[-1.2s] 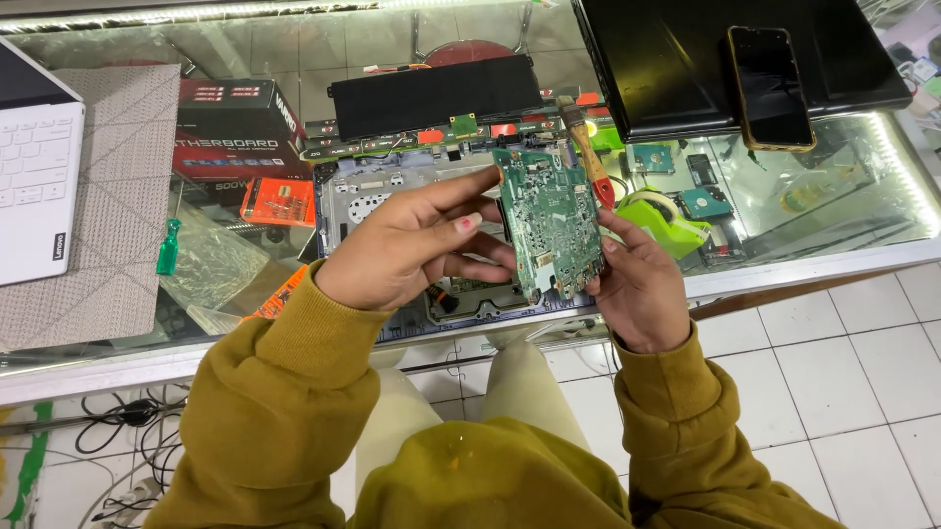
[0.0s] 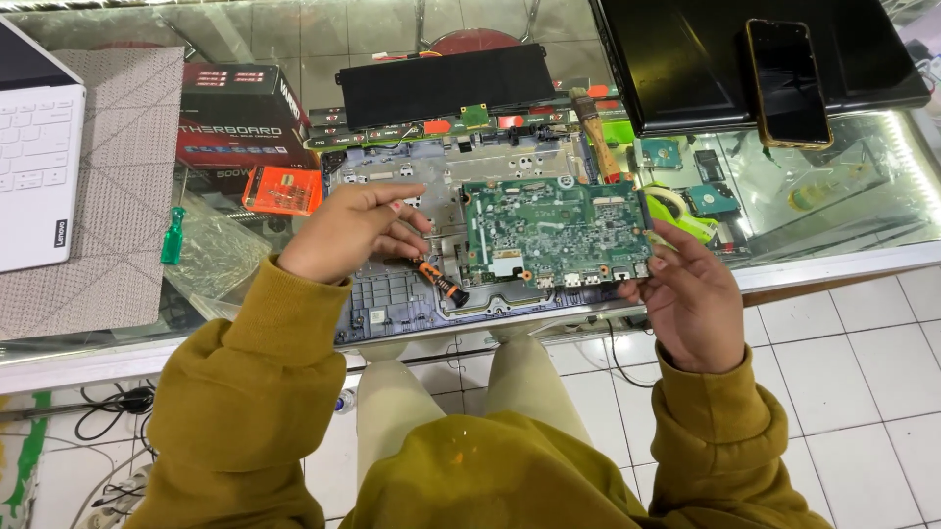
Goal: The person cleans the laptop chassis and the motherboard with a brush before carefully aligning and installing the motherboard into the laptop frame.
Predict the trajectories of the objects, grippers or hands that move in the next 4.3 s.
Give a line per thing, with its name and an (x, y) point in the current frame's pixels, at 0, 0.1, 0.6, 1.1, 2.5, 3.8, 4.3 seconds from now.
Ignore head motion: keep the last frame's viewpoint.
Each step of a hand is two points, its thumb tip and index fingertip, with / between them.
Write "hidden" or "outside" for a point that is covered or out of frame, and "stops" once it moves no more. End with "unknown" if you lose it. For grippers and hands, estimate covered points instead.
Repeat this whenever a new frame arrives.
green laptop motherboard: (556, 231) (567, 222) (530, 174) (512, 176) stops
left hand: (395, 209)/(425, 191) (385, 201)/(416, 185) (374, 171)/(381, 151) (471, 229)/(447, 160) (475, 216)/(457, 146) (472, 217)/(453, 144) (480, 220)/(457, 140)
right hand: (657, 263)/(656, 221) (664, 256)/(664, 215) (622, 195)/(619, 161) (592, 192)/(588, 163) (606, 177)/(595, 161) stops

